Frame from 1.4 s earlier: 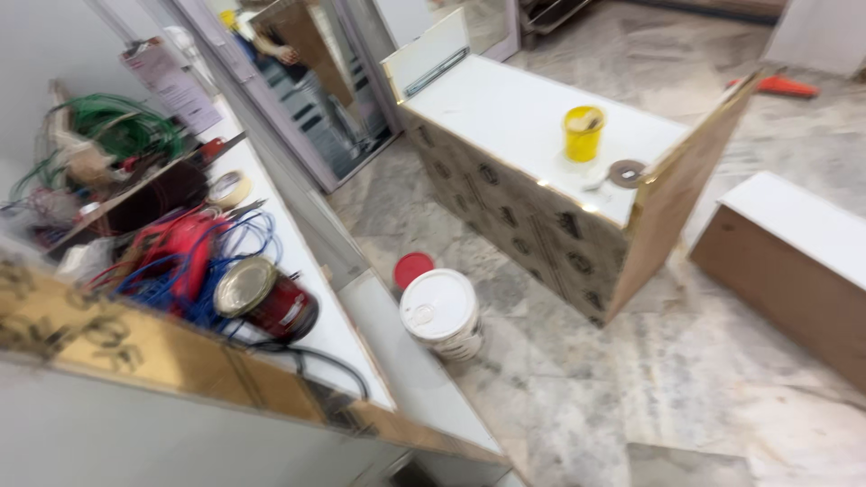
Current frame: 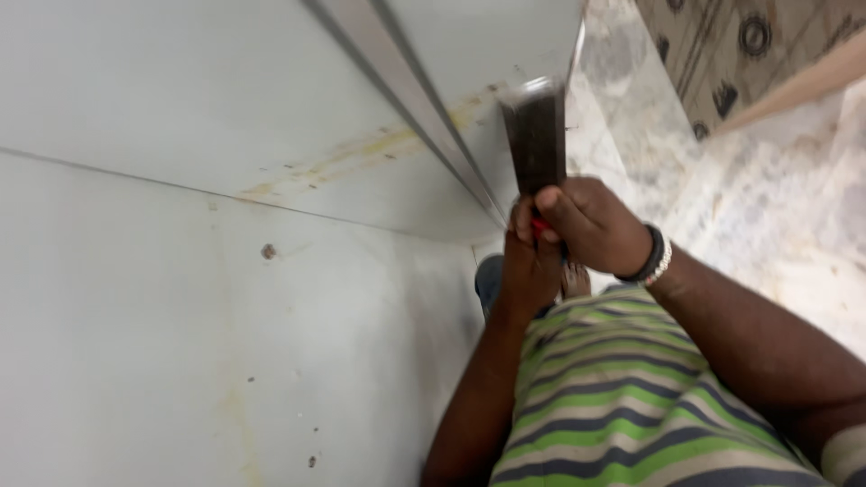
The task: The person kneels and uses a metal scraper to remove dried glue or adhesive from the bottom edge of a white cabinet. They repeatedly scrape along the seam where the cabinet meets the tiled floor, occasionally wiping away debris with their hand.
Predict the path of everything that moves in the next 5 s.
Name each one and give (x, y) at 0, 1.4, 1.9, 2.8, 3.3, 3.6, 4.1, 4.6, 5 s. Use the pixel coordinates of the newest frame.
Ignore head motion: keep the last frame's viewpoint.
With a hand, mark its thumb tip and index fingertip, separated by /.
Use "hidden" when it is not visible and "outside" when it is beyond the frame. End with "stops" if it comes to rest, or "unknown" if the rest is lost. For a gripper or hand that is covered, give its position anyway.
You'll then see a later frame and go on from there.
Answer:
chisel scraper with blue and red handle: (540, 196) (577, 204) (648, 288) (654, 240) (654, 230) (620, 203) (612, 247) (606, 282) (600, 311)
left hand: (548, 227)/(547, 217) (564, 251)/(560, 243) (587, 383)/(571, 389) (581, 341)/(565, 335) (579, 352)/(565, 337) (554, 366)/(534, 363) (530, 403)/(516, 400) (624, 299)/(625, 295) (611, 318)/(619, 313)
right hand: (540, 195)/(526, 236) (570, 219)/(551, 237) (629, 284)/(632, 290) (647, 242)/(643, 249) (648, 228)/(640, 223) (614, 202)/(608, 200) (588, 211)/(585, 216) (602, 277)/(599, 281) (588, 303)/(593, 313)

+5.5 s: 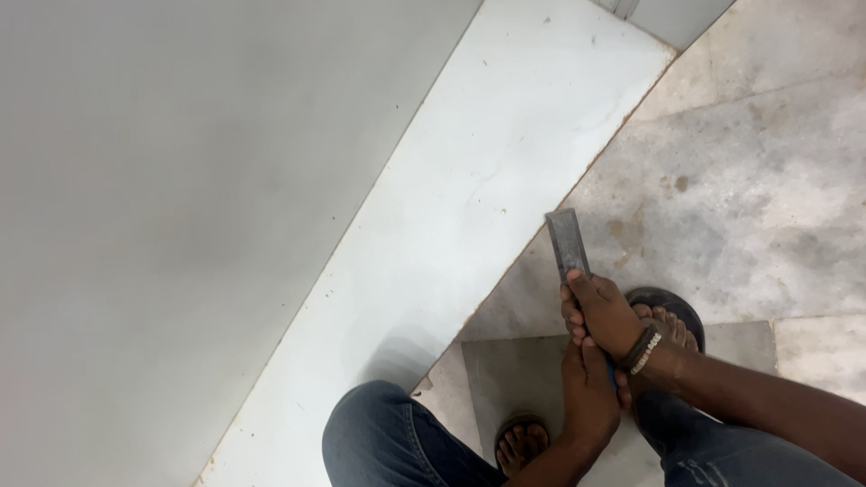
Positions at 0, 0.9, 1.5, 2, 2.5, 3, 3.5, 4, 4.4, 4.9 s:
chisel scraper with blue and red handle: (583, 298) (584, 301) (587, 284) (584, 288) (587, 280) (595, 274) (601, 276) (607, 262) (612, 255) (619, 244)
left hand: (587, 332)/(615, 346) (585, 327)/(613, 341) (592, 322)/(620, 337) (592, 326)/(620, 337) (593, 317)/(620, 333) (597, 306)/(623, 321) (602, 304)/(629, 314) (608, 295)/(634, 312) (614, 294)/(642, 309) (624, 283)/(650, 293)
right hand: (571, 271)/(565, 299) (568, 271)/(564, 299) (573, 265)/(570, 294) (573, 267)/(570, 296) (575, 260)/(573, 289) (581, 245)/(577, 275) (590, 240)/(583, 270) (595, 231)/(588, 261) (600, 232)/(592, 264) (605, 222)/(598, 253)

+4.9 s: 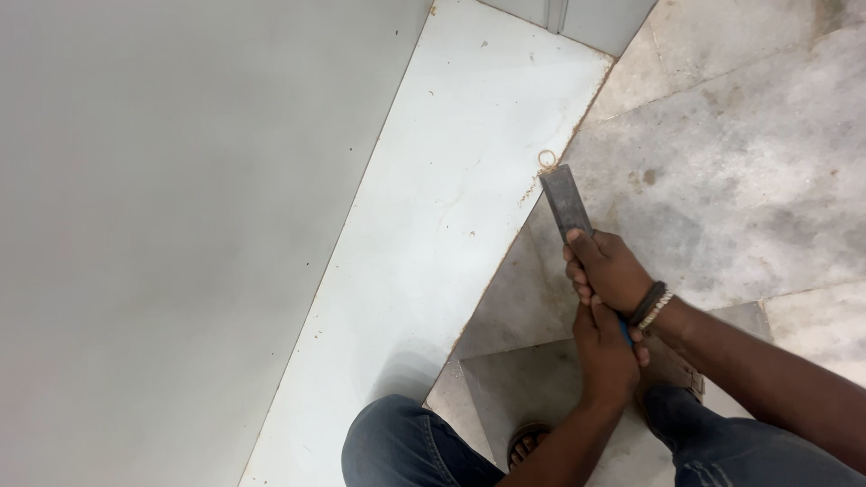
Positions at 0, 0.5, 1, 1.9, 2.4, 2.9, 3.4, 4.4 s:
chisel scraper with blue and red handle: (587, 257) (590, 250) (592, 244) (591, 224) (599, 216) (598, 212) (601, 209) (611, 172)
left hand: (597, 297)/(625, 303) (596, 285)/(625, 294) (595, 279)/(626, 291) (597, 267)/(627, 283) (603, 257)/(629, 271) (606, 250)/(636, 261) (607, 244)/(635, 257) (610, 225)/(635, 243)
right hand: (571, 237)/(570, 268) (571, 227)/(570, 259) (572, 217)/(569, 249) (577, 204)/(571, 236) (583, 195)/(578, 228) (584, 186)/(578, 220) (590, 174)/(583, 211) (595, 156)/(584, 192)

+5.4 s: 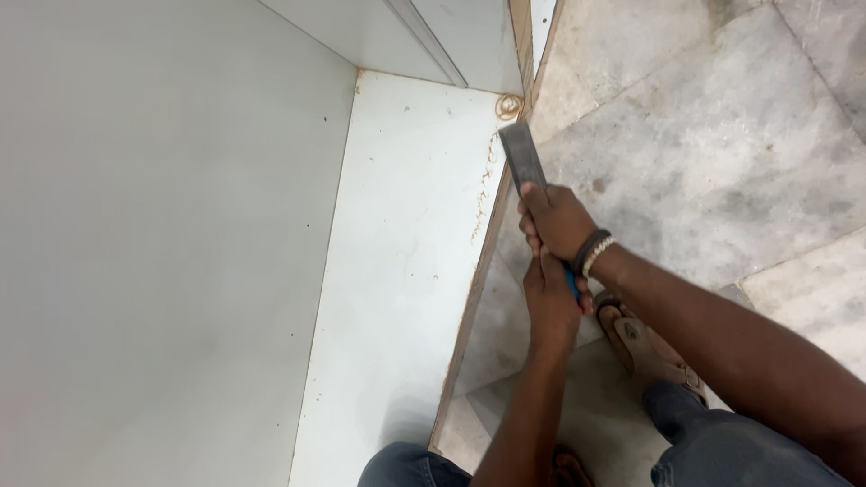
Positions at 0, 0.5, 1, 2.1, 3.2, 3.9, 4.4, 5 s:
chisel scraper with blue and red handle: (539, 206) (534, 183) (537, 194) (534, 188) (537, 190) (563, 241) (609, 230) (595, 181)
left hand: (545, 243)/(573, 253) (539, 233)/(569, 243) (542, 233)/(572, 246) (544, 233)/(572, 245) (544, 225)/(571, 237) (556, 260)/(556, 269) (529, 120)/(507, 100) (519, 111)/(515, 105)
right hand: (524, 179)/(524, 212) (516, 174)/(519, 209) (519, 174)/(521, 210) (520, 172)/(521, 205) (520, 167)/(521, 199) (545, 202)/(546, 233) (594, 192)/(591, 223) (569, 155)/(579, 176)

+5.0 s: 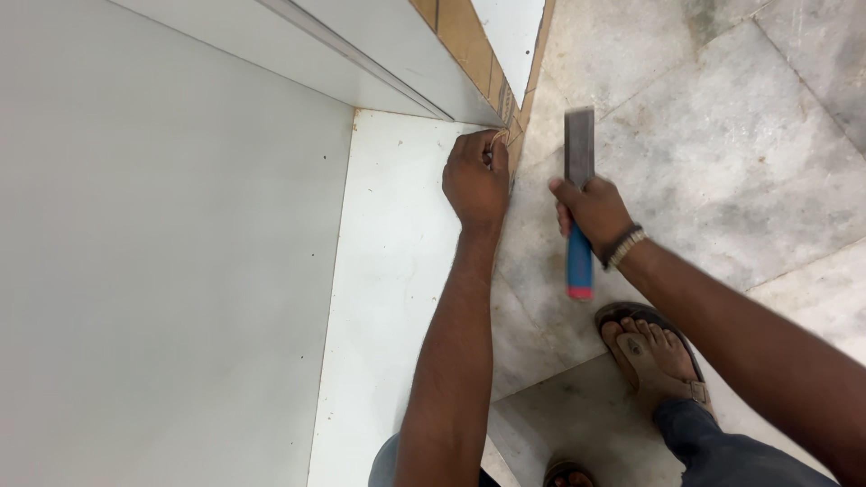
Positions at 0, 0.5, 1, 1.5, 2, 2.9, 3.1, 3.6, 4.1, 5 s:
chisel scraper with blue and red handle: (579, 203) (535, 149) (543, 140) (631, 197) (770, 249) (541, 210) (535, 202) (535, 207) (537, 204) (536, 199)
curled tan shaving: (498, 139) (496, 137) (552, 245) (553, 292) (553, 344) hidden hidden hidden hidden hidden
left hand: (500, 142)/(496, 137) (499, 137)/(496, 137) (545, 243)/(537, 218) (584, 283)/(544, 211) (500, 185)/(449, 159) (504, 170)/(472, 153) (509, 169)/(474, 151) (511, 172)/(498, 147) stops
right hand: (552, 179)/(563, 198) (509, 132)/(520, 140) (511, 136)/(529, 136) (595, 181)/(605, 183) (697, 231)/(734, 163) (529, 188)/(520, 190) (516, 175)/(511, 188) (519, 176)/(509, 191) (521, 174)/(515, 194) (518, 155)/(511, 178)

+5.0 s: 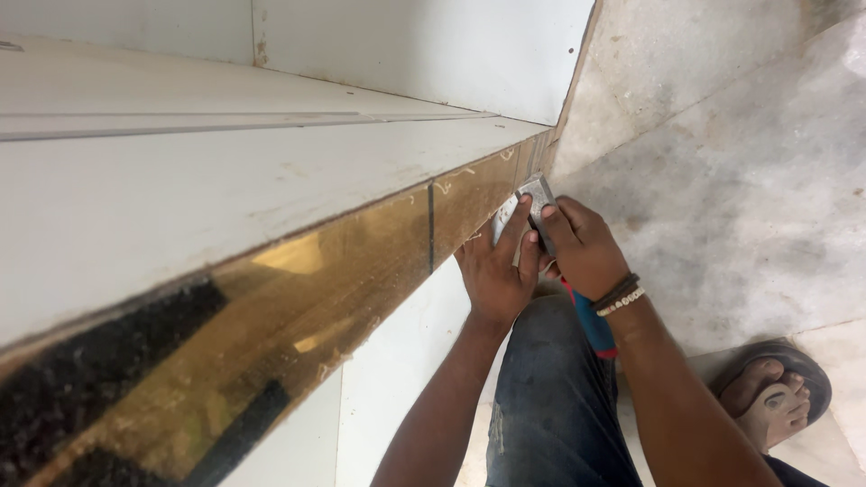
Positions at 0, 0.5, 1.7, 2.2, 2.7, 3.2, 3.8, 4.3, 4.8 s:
chisel scraper with blue and red handle: (564, 264) (608, 250) (614, 241) (602, 245) (573, 260) stops
left hand: (532, 233)/(524, 201) (544, 179)/(495, 169) (542, 173)/(481, 172) (540, 177)/(487, 173) (545, 209)/(511, 201) (543, 204)/(514, 195) (541, 202)/(518, 195) (527, 207)/(480, 200) (544, 203)/(492, 190)
right hand: (547, 208)/(536, 228) (599, 184)/(583, 203) (606, 176)/(587, 191) (593, 184)/(572, 193) (552, 208)/(548, 226) (551, 207)/(547, 227) (549, 205)/(544, 223) (536, 210)/(536, 226) (552, 204)/(549, 226)

